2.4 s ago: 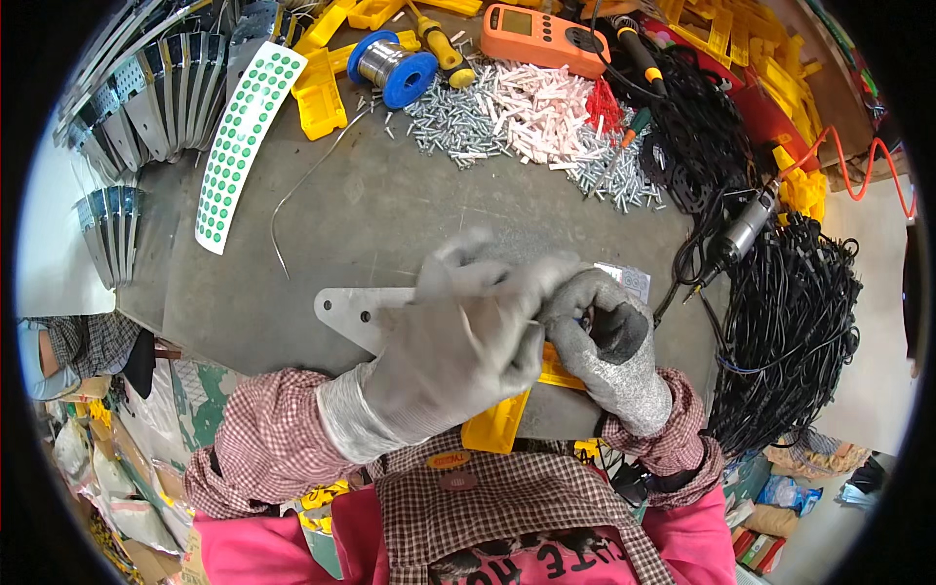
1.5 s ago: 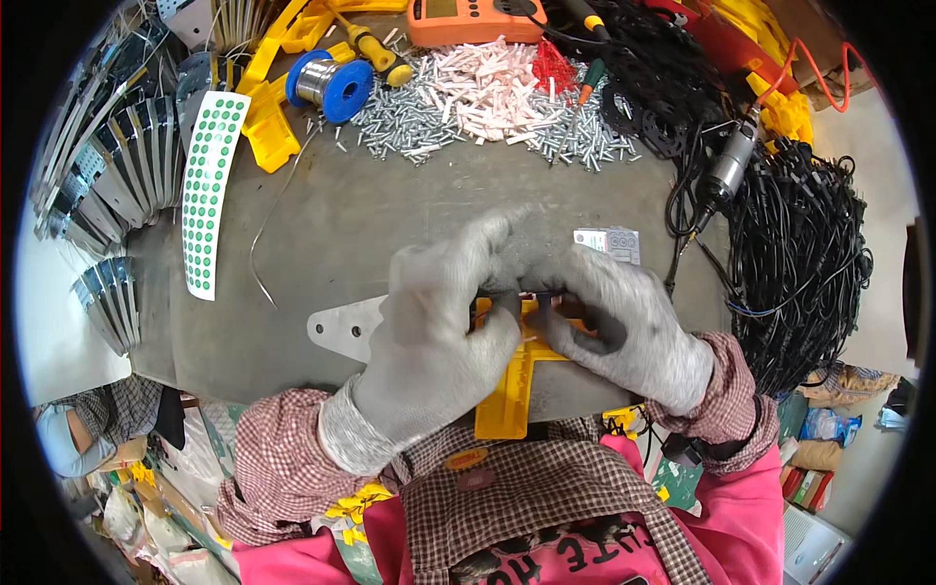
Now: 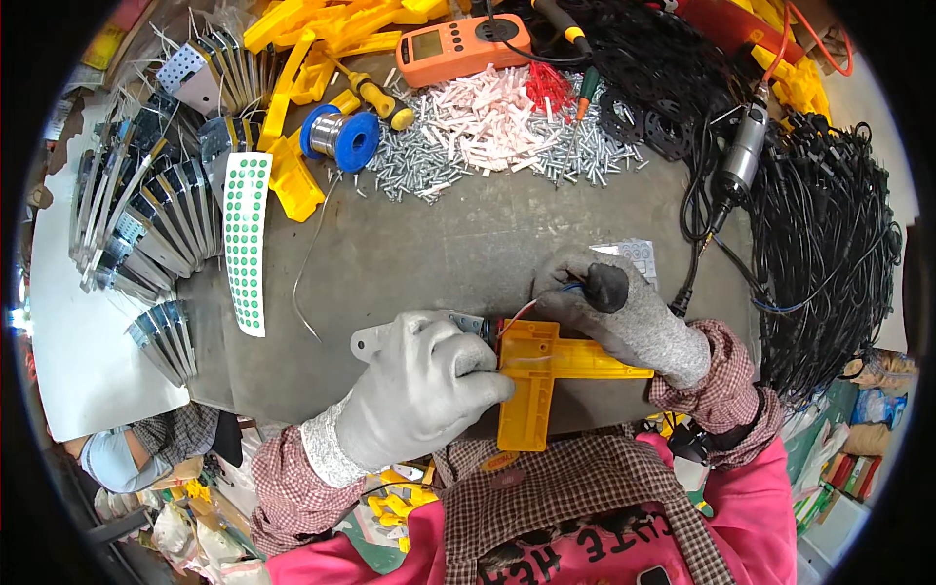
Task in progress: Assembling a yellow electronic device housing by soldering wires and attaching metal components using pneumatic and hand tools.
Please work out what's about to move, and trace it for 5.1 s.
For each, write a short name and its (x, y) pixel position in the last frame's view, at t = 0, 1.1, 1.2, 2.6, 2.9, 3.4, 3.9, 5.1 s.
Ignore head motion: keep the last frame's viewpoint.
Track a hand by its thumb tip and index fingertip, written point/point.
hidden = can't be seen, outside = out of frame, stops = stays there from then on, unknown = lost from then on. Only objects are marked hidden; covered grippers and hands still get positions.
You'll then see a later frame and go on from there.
yellow housing with metal heating plate: (524, 358) (532, 379) (534, 379) (541, 385) (525, 413) (527, 372) (517, 361) (517, 361)
black and yellow soldering iron: (563, 23) (563, 23) (563, 23) (563, 23) (563, 23) (563, 23) (561, 24) (621, 156)
strand of solder wire: (304, 263) (304, 263) (304, 263) (304, 263) (304, 263) (304, 263) (308, 253) (409, 242)
black power cord: (684, 292) (667, 284) (669, 284) (665, 288) (669, 290) (673, 283) (661, 322) (661, 322)
left hand: (468, 396)/(501, 389) (510, 354)/(498, 323) (510, 353)/(498, 320) (515, 350)/(531, 329) (515, 356)/(544, 313) (494, 334)/(512, 289) (284, 309)/(291, 294) (509, 305)/(518, 293)
right hand: (542, 305)/(541, 294) (554, 333)/(543, 320) (552, 336)/(542, 321) (549, 351)/(534, 323) (552, 358)/(540, 299) (550, 348)/(527, 309) (572, 55)/(553, 19) (629, 118)/(613, 132)

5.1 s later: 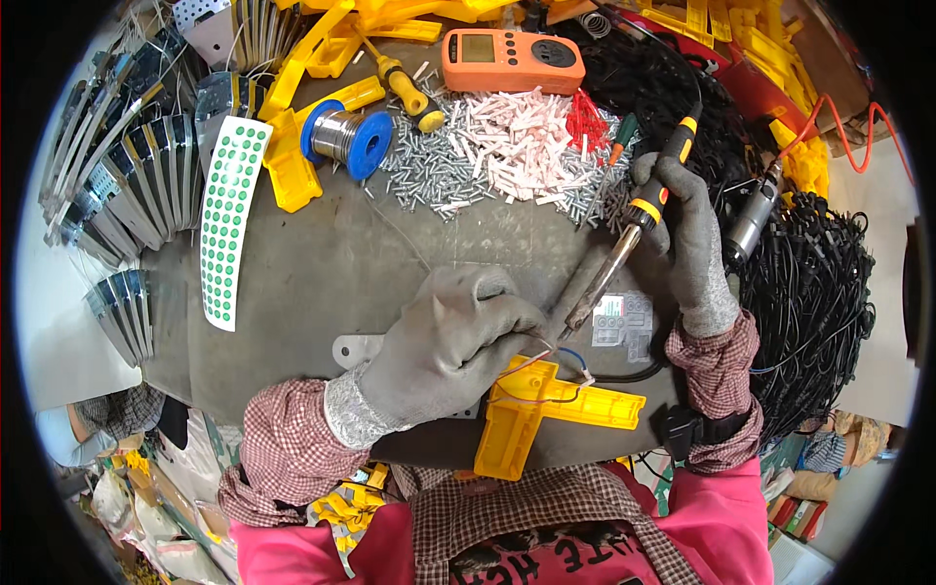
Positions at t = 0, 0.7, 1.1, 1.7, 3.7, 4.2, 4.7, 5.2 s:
yellow housing with metal heating plate: (519, 395) (519, 395) (519, 395) (519, 395) (536, 389) (552, 379) (543, 377) (542, 373)
black and yellow soldering iron: (646, 209) (689, 189) (686, 213) (644, 238) (606, 52) stops
blue spool of solder wire: (347, 137) (342, 127) (357, 91) stops
strand of solder wire: (417, 256) hidden hidden (332, 295) (302, 270) stops
black power cord: (651, 371) (651, 371) (651, 371) (651, 371) (651, 371) (692, 330) (703, 325) (693, 326)
left hand: (516, 340)/(530, 330) outside (480, 399)/(545, 384) (498, 382)/(535, 351) (507, 375)/(520, 359) (523, 389)/(527, 388) (495, 383)/(524, 387) (497, 397)/(522, 407)
right hand: (660, 173)/(637, 181) (680, 185)/(686, 148) (704, 163)/(671, 176) (658, 177)/(626, 193) (595, 373)/(576, 363) (576, 319)/(579, 313) (600, 306)/(604, 309) (585, 314)/(586, 292)

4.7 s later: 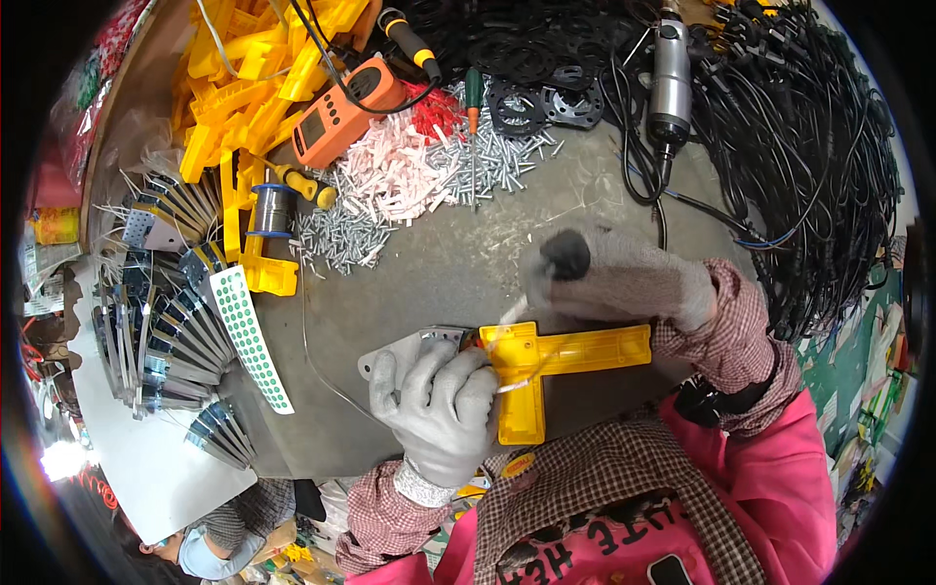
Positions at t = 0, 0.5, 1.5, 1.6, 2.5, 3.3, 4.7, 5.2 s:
yellow housing with metal heating plate: (512, 358) (513, 354) (446, 329) (454, 322) (467, 310) (485, 355) (451, 317) (462, 315)
green and orange screwdriver: (474, 105) (474, 105) (481, 113) (478, 112) (514, 280) hidden (522, 100) (522, 100)
black power cord: (661, 231) (659, 234) (608, 267) (608, 267) (608, 267) hidden (544, 273) (580, 229)
left hand: (478, 378)/(487, 377) (488, 388)/(493, 394) (455, 385)/(445, 355) (475, 381)/(463, 351) (515, 365)/(487, 329) (533, 228)/(471, 90) (483, 359)/(477, 335) (469, 338)/(427, 287)
right hand: (537, 268)/(553, 265) (542, 277)/(533, 256) (478, 89)/(474, 87) (482, 84)/(465, 81) (481, 327)/(466, 296) (473, 307)/(440, 268) (607, 268)/(567, 248) (508, 313)/(472, 295)

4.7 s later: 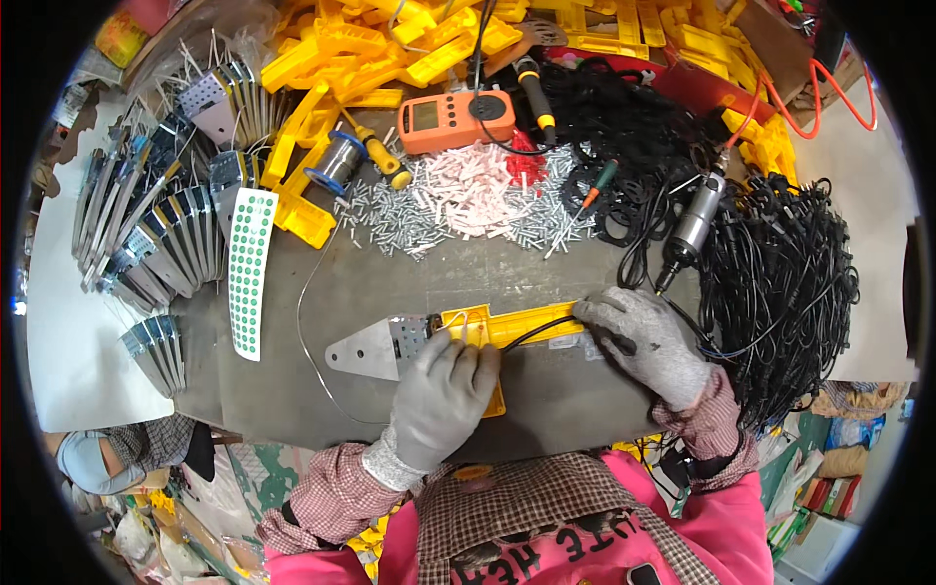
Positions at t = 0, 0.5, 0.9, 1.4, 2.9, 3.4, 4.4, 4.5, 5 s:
yellow housing with metal heating plate: (465, 331) (477, 332) (472, 336) (455, 335) (471, 349) (475, 338) (417, 327) (365, 351) (428, 341)
yellow housing cover: hidden hidden hidden hidden (647, 20) (826, 140) (468, 344) (487, 379) (465, 355)
black power cord: (563, 322) (612, 302) (606, 307) (608, 304) (615, 283) stops
left hand: (478, 375)/(486, 353) (476, 353)/(472, 297) (469, 357)/(464, 285) (477, 382)/(470, 349) (496, 428)/(479, 377) (508, 423)/(487, 366) (475, 421)/(469, 352) (511, 420)/(493, 325) (392, 218)/(382, 206)
right hand: (602, 336)/(580, 310) (512, 344)/(493, 319) (512, 353)/(492, 328) (513, 349)/(481, 325) (650, 4)/(655, 6) (755, 160)/(756, 143) (519, 302)/(519, 277) (522, 294)/(525, 280) (408, 211)/(393, 197)

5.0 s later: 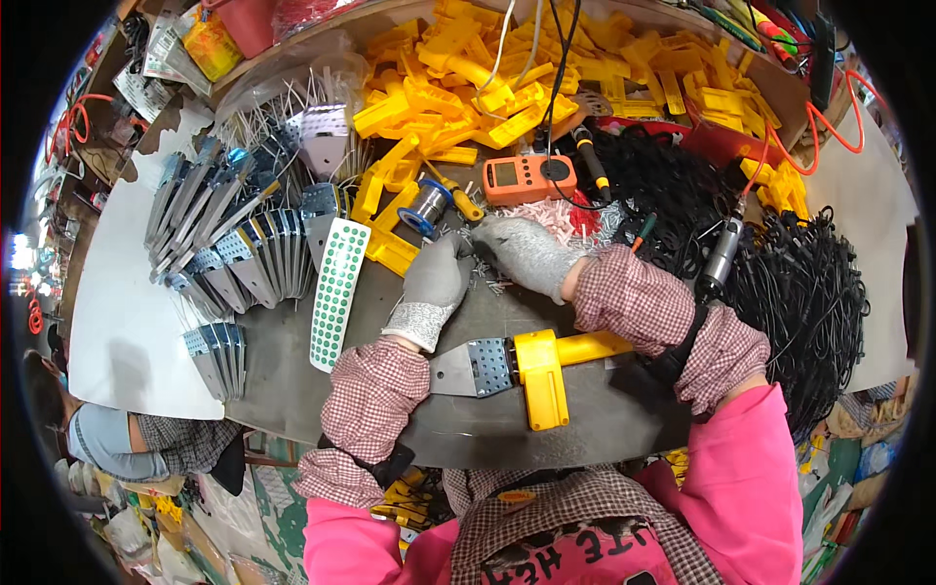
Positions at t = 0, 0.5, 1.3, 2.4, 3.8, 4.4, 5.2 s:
yellow housing with metal heating plate: (497, 364) (497, 364) (497, 364) (536, 389) (505, 373) (494, 355) (494, 363)
yellow housing cover: (544, 363) (544, 363) (544, 363) (545, 388) (547, 364) (575, 370) (561, 392)
silver pneumatic screwdriver: (720, 257) (720, 257) (720, 257) (720, 257) (720, 257) (722, 249) (701, 333)
left hand: (468, 260)/(457, 249) (450, 285)/(456, 274) (480, 377)/(488, 354) (603, 328)/(596, 323) (529, 334)/(537, 328) (602, 368)/(613, 325) (604, 358)/(615, 326)
right hand: (484, 254)/(472, 241) (520, 265)/(507, 253) (560, 369)/(550, 358) (615, 365)/(615, 349) (615, 367)/(616, 353) (711, 258)/(748, 226) (692, 360)/(673, 321)

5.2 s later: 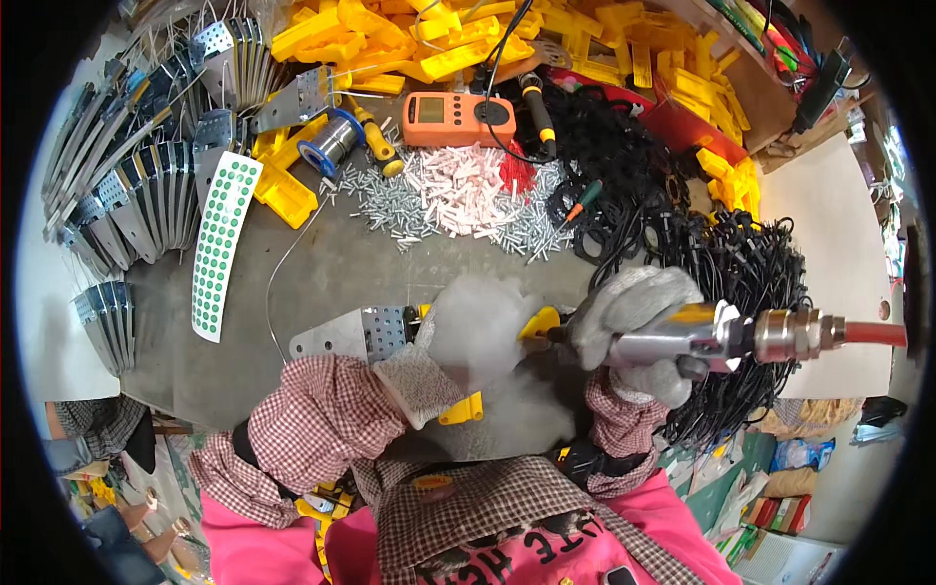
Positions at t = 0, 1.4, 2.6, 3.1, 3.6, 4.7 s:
yellow housing with metal heating plate: (398, 331) (455, 303) (458, 340) (438, 331) (465, 412) (450, 350)
yellow housing cover: (475, 373) (516, 372) (472, 361) (469, 346) (486, 388) (406, 360)
silver pneumatic screwdriver: (673, 339) (505, 582) (521, 282) (647, 264) (657, 338) (657, 338)
left hand: (527, 336)/(543, 301) (543, 323)/(525, 312) (454, 355)/(462, 305) (449, 353)/(447, 297) (533, 378)/(512, 343) (477, 233)/(476, 225)
right hand: (656, 370)/(631, 314) outside/(431, 525) (444, 298)/(432, 260) (689, 233)/(632, 210) (655, 214)/(647, 193) (527, 214)/(526, 215)

